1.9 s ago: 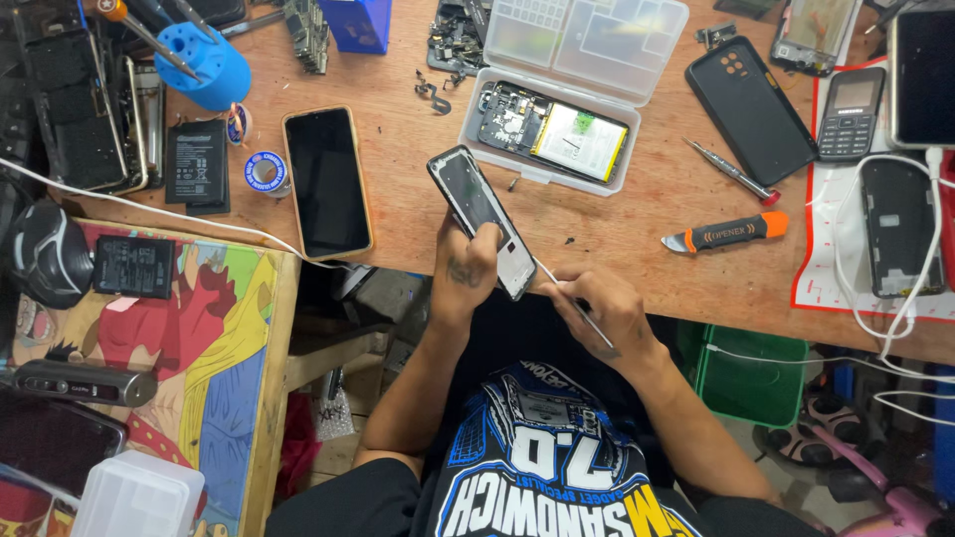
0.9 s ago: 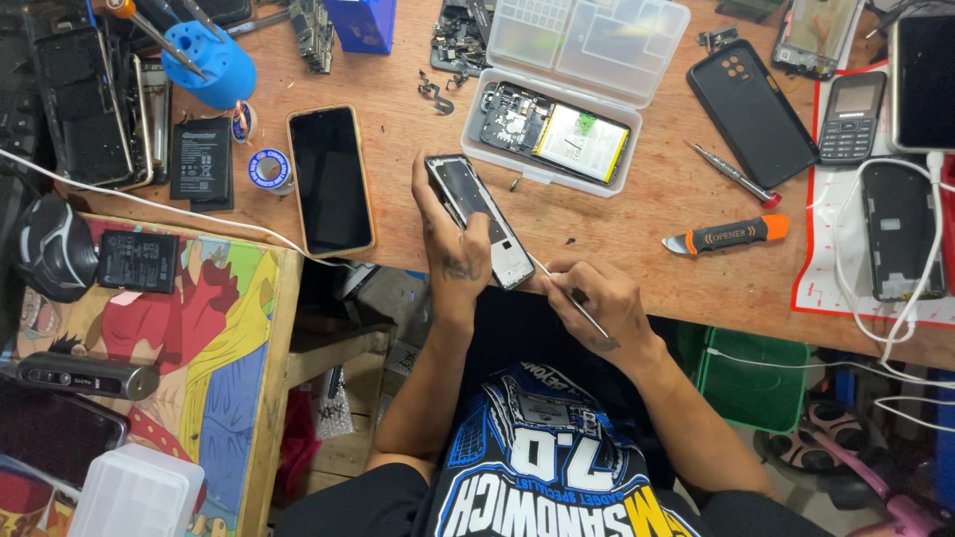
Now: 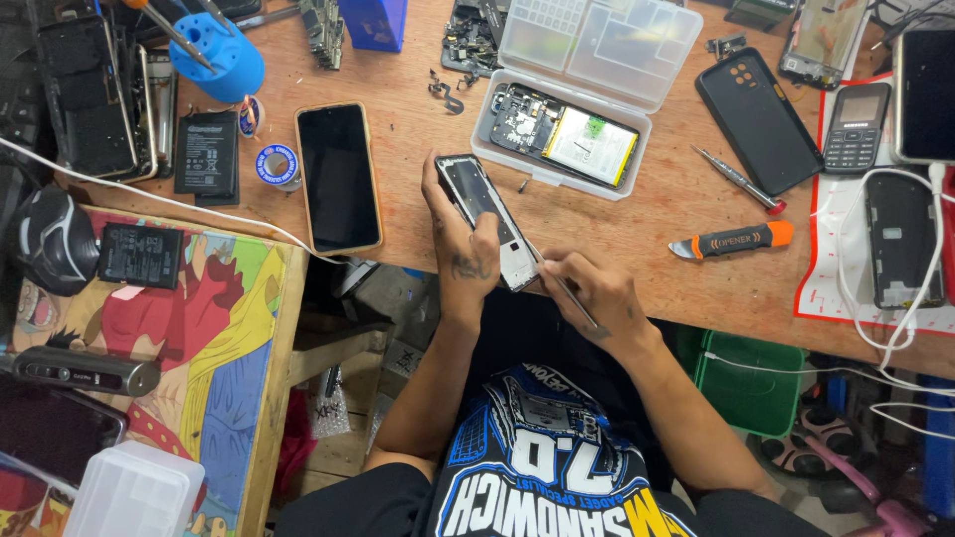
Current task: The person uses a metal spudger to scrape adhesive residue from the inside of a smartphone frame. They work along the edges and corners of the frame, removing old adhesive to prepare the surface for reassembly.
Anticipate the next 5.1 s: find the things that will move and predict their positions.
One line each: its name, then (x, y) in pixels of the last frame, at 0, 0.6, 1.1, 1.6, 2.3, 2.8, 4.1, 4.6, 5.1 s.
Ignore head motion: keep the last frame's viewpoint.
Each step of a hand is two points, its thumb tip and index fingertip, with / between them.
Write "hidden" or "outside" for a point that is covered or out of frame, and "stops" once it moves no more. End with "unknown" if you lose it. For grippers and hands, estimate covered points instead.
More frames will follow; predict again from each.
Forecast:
thin metal spudger-like tweezers: (564, 288) (559, 273) (559, 276) (560, 275) (557, 265) (556, 261) (547, 242) (566, 294) (560, 286)
right hand: (542, 270)/(553, 269) (535, 258)/(545, 257) (536, 260)/(546, 258) (537, 257)/(550, 257) (536, 251)/(547, 245) (535, 249)/(544, 245) (526, 227)/(536, 223) (545, 278)/(553, 276) (537, 263)/(548, 264)

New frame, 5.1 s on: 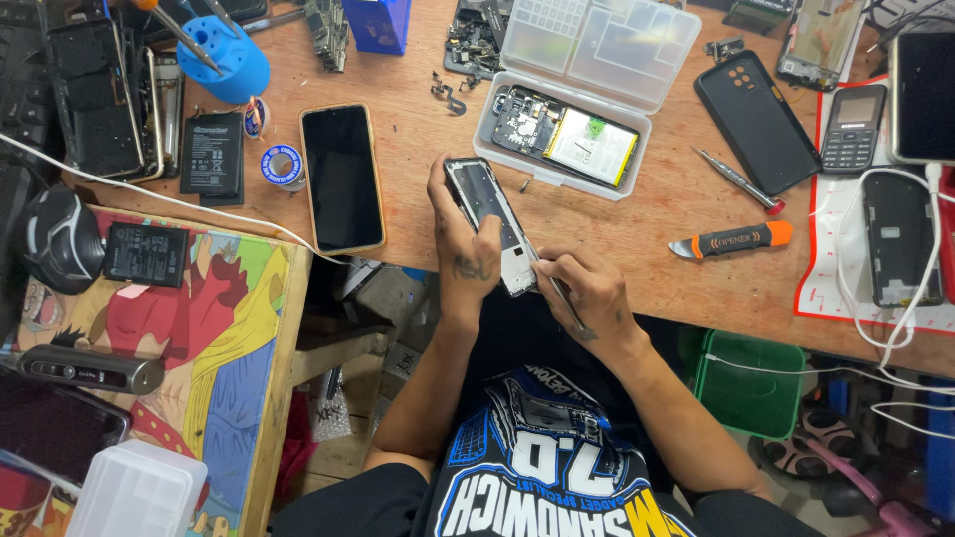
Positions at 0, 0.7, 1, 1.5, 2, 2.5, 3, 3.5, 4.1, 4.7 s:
thin metal spudger-like tweezers: (558, 289) (546, 265) (555, 251) (560, 281) (561, 277) (563, 267) (549, 266) (564, 249) (558, 260) (556, 248)
right hand: (535, 267)/(546, 267) (526, 247)/(535, 245) (536, 240)/(547, 238) (533, 263)/(546, 262) (538, 262)/(548, 260) (538, 253)/(553, 257) (525, 255)/(541, 253) (535, 240)/(537, 231) (532, 248)/(535, 238) (529, 238)/(535, 223)

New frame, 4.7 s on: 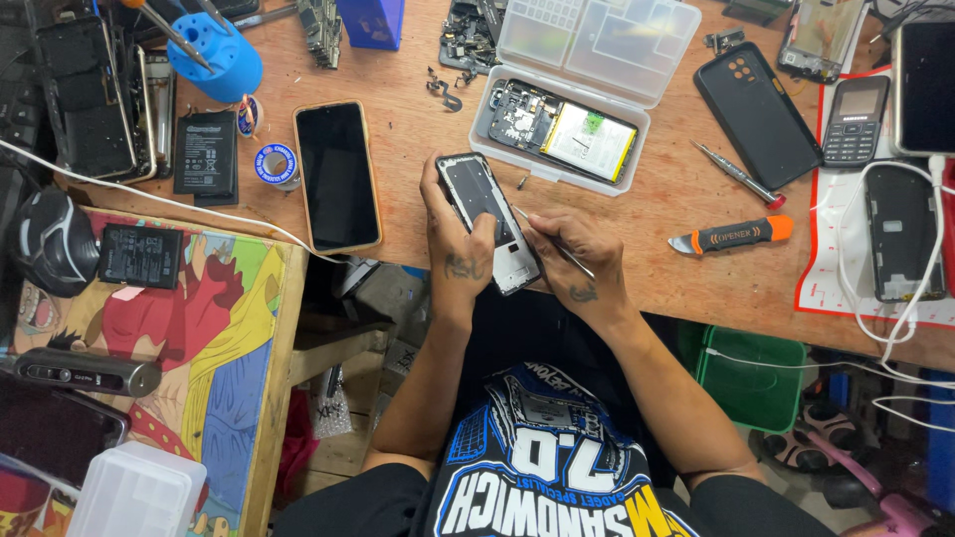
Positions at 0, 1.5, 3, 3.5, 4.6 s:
black and silver smartphone frame: (488, 222) (488, 226) (502, 241) (506, 244) (508, 249)
thin metal spudger-like tweezers: (555, 243) (554, 262) (568, 254) (585, 251) (574, 252)
left hand: (482, 215)/(436, 153) (483, 216)/(434, 154) (494, 245)/(473, 149) (499, 245)/(481, 150) (500, 250)/(486, 158)
right hand: (528, 233)/(534, 218) (529, 247)/(538, 239) (567, 267)/(553, 244) (579, 256)/(562, 236) (570, 274)/(564, 246)

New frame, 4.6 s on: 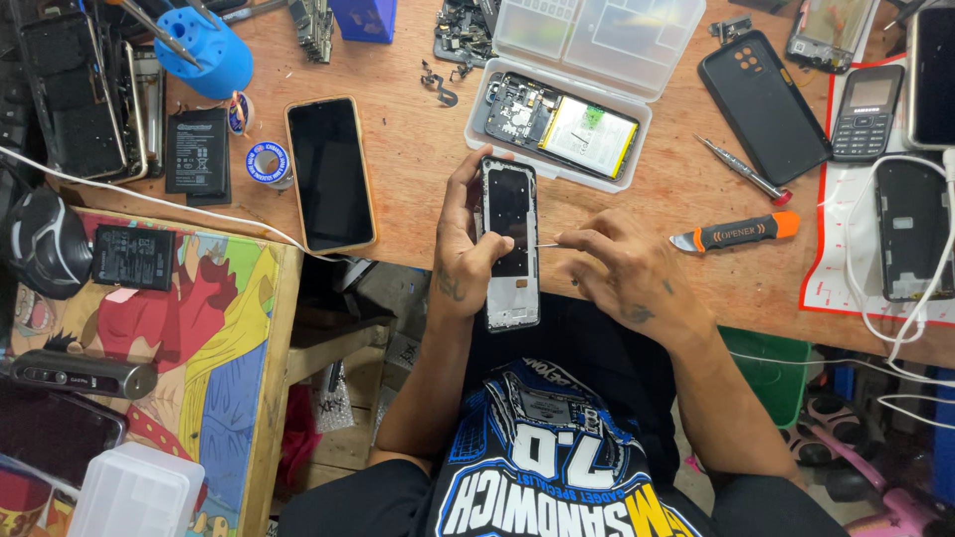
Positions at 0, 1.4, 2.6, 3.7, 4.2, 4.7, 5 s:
black and silver smartphone frame: (509, 243) (541, 254) (545, 253) (533, 249) (522, 244) (529, 246) (518, 243)
thin metal spudger-like tweezers: (576, 246) (581, 241) (583, 240) (602, 236) (679, 235) (588, 239) (587, 240)
left hand: (501, 244)/(486, 151) (537, 257)/(515, 164) (548, 254)/(518, 168) (529, 253)/(490, 162) (518, 245)/(474, 156) (526, 256)/(476, 165) (518, 255)/(459, 163)
right hand: (572, 268)/(565, 240) (569, 243)/(582, 243) (566, 246)/(584, 244) (595, 239)/(597, 237) (652, 225)/(655, 249) (556, 237)/(559, 242) (562, 265)/(546, 237)

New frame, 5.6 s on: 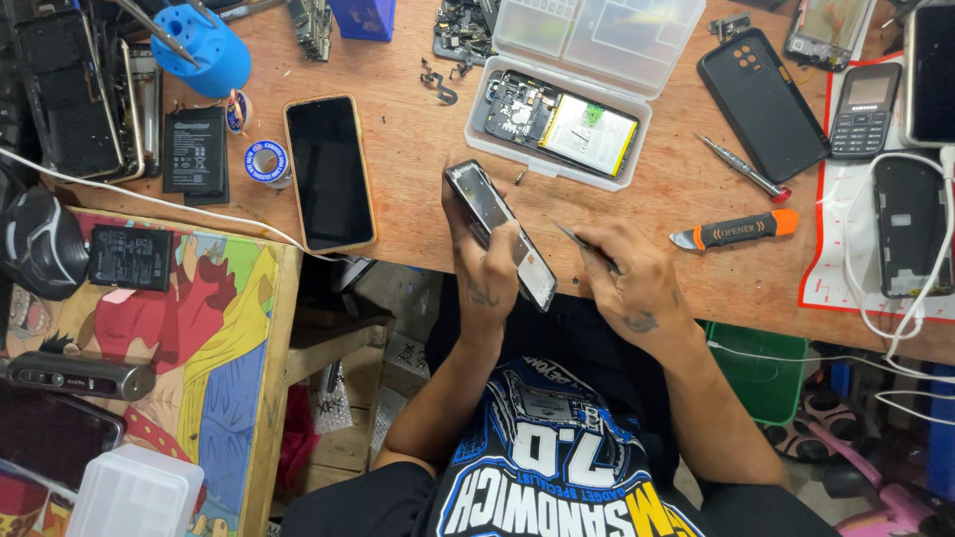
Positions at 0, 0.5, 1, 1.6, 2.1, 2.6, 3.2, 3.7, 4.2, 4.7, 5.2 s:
thin metal spudger-like tweezers: (589, 248) (606, 248) (586, 242) (577, 286) (556, 299) (562, 300) (561, 298) (569, 275) (566, 294) (569, 305) (570, 308)
left hand: (504, 224)/(462, 168) (486, 237)/(448, 167) (484, 226)/(438, 179) (484, 218)/(437, 165) (486, 218)/(457, 178) (485, 209)/(444, 161) (488, 217)/(448, 171) (482, 216)/(441, 163) stops
right hand: (588, 252)/(581, 229) (586, 239)/(582, 234) (585, 247)/(582, 213) (563, 277)/(559, 250) (537, 284)/(547, 280) (542, 287)/(552, 283) (543, 288)/(548, 279) (550, 261)/(561, 257) (549, 283)/(560, 278) (551, 295)/(556, 289) (553, 303)/(559, 297)

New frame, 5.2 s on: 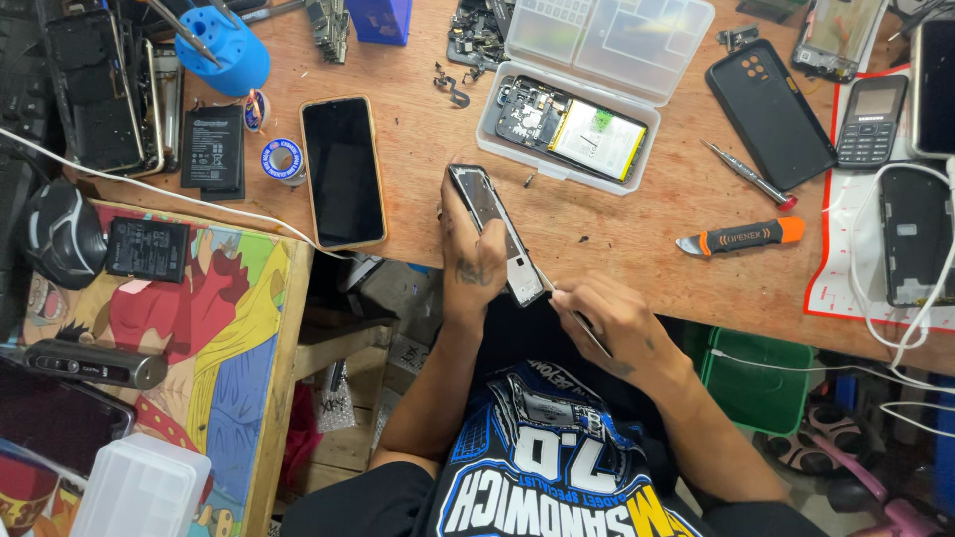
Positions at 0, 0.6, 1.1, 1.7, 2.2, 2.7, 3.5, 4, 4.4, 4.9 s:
thin metal spudger-like tweezers: (575, 313) (561, 286) (562, 282) (556, 277) (552, 277) (549, 279) (558, 278) (550, 266) (552, 268) (561, 279)
left hand: (490, 223)/(449, 171) (492, 221)/(456, 172) (492, 219)/(458, 165) (496, 227)/(485, 201) (491, 228)/(460, 175) stops
right hand: (557, 307)/(564, 302) (541, 274)/(551, 273) (543, 272)/(548, 266) (537, 263)/(543, 257) (536, 266)/(540, 260) (534, 266)/(539, 261) (539, 264)/(545, 258) (535, 257)/(538, 249) (537, 259)/(539, 248) (545, 265)/(557, 265)

